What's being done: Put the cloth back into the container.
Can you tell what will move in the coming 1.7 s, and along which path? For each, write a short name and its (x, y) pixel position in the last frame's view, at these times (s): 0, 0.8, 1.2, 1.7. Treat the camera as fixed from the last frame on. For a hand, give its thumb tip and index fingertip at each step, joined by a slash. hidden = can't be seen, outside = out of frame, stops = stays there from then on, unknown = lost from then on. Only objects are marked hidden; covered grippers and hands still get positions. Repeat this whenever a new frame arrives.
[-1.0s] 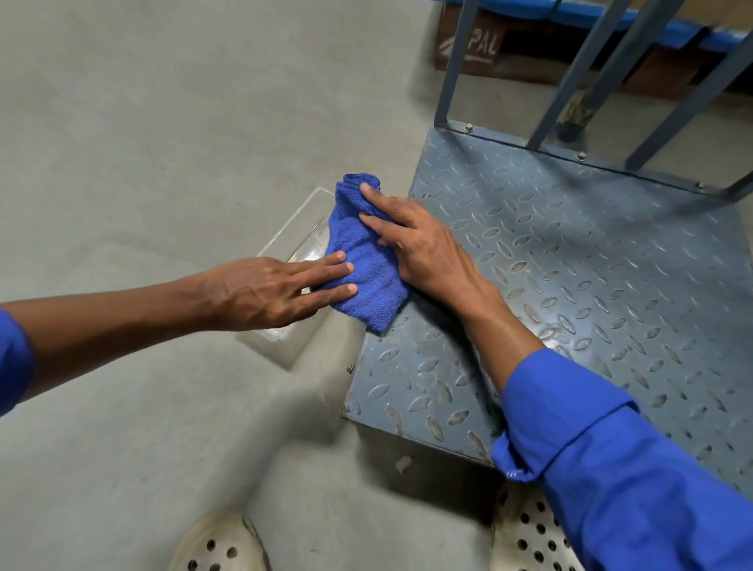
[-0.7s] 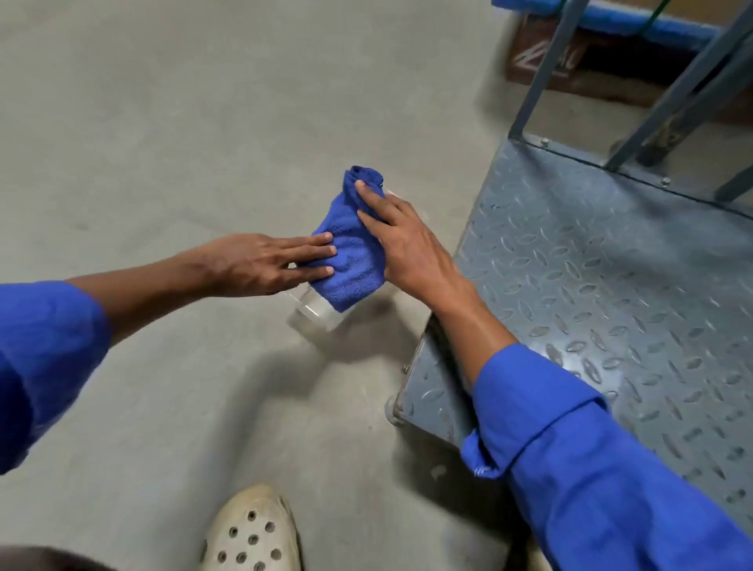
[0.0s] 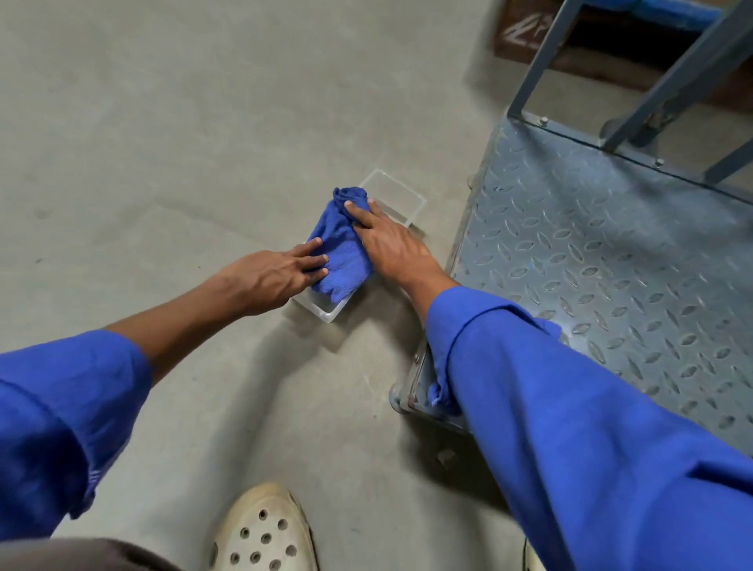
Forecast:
left hand: (290, 274)/(328, 262) (342, 299)/(350, 266) (347, 297)/(333, 286) (361, 284)/(341, 288)
right hand: (368, 232)/(353, 216) (357, 242)/(350, 216) (362, 240)/(376, 244) (369, 239)/(349, 219)

